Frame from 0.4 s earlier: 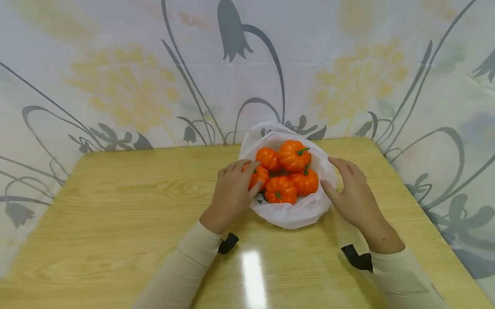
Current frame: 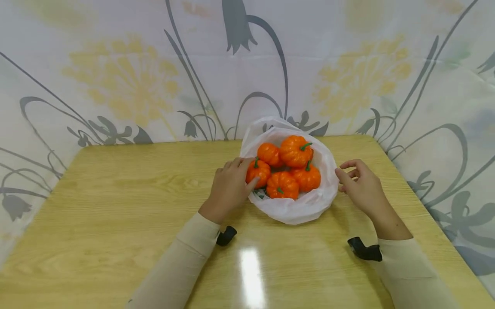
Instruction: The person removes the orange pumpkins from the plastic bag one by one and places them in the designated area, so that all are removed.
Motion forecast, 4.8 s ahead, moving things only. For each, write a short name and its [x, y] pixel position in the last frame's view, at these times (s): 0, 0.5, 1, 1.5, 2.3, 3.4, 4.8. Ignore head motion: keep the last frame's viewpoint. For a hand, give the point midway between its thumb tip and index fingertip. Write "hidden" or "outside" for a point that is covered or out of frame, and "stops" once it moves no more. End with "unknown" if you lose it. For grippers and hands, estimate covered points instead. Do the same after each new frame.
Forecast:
small orange pumpkin with green stem: [258, 173] [258, 173] [257, 172] [256, 173] [256, 172] [256, 171] [221, 164]
left hand: [260, 169] [258, 172] [255, 173] [255, 173] [255, 173] [255, 171] [219, 166]
right hand: [338, 168] [331, 185] [328, 187] stops

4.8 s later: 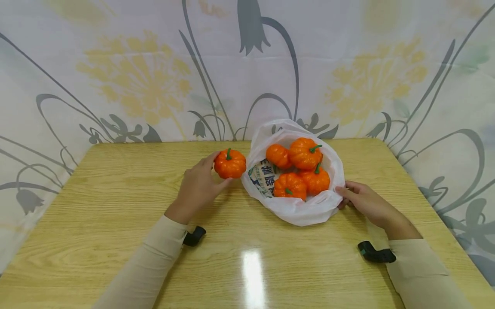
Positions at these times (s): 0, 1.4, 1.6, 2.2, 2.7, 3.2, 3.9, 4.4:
small orange pumpkin with green stem: [230, 164] [208, 164] stops
left hand: [228, 166] [208, 164] [208, 165] [209, 166] [209, 165] [207, 163] [217, 154] [226, 156]

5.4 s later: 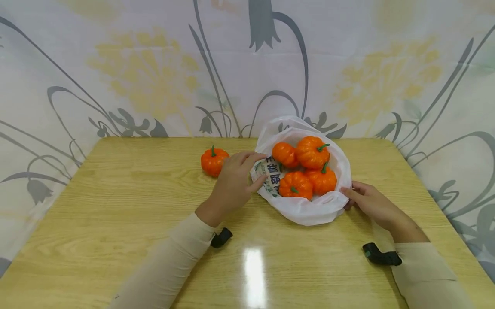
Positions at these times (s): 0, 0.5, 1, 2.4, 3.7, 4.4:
left hand: [269, 167] [289, 176] [294, 183] [297, 184] [297, 185] [296, 188]

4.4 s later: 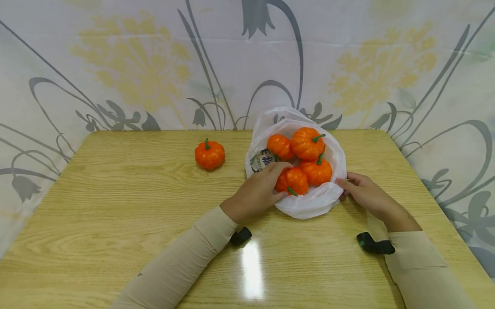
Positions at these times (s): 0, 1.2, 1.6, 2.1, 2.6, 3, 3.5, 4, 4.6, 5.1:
ribbed orange pumpkin with green stem: [292, 180] [286, 166] [281, 163] [248, 160] [229, 145] [210, 134] [195, 130] [181, 131] [177, 141] [179, 145]
left hand: [292, 181] [286, 165] [279, 162] [249, 159] [226, 145] [207, 133] [192, 128] [180, 129] [176, 137] [177, 140]

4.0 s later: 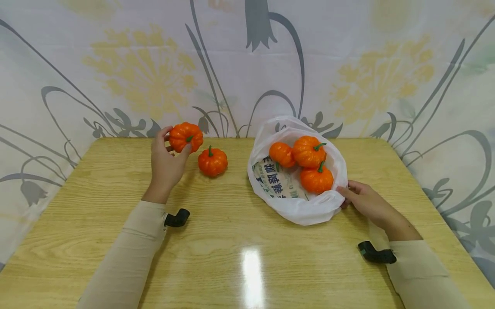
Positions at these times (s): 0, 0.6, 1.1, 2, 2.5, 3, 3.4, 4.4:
ribbed orange pumpkin with green stem: [186, 137] [182, 147] [182, 151] [180, 153] [181, 155] stops
left hand: [184, 136] [180, 143] [181, 147] [177, 148] [178, 148] [177, 145] [181, 137] [244, 136]

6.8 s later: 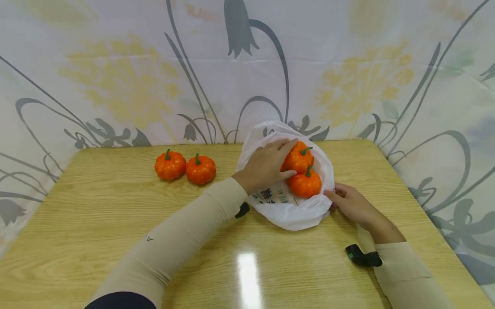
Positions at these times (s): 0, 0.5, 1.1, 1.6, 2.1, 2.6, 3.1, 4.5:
large orange pumpkin with green stem: [297, 157] [298, 157] [296, 157] [286, 156] [269, 156] [243, 156] [219, 163] [195, 191]
left hand: [298, 156] [299, 156] [296, 155] [287, 155] [269, 155] [245, 157] [221, 164] [196, 189]

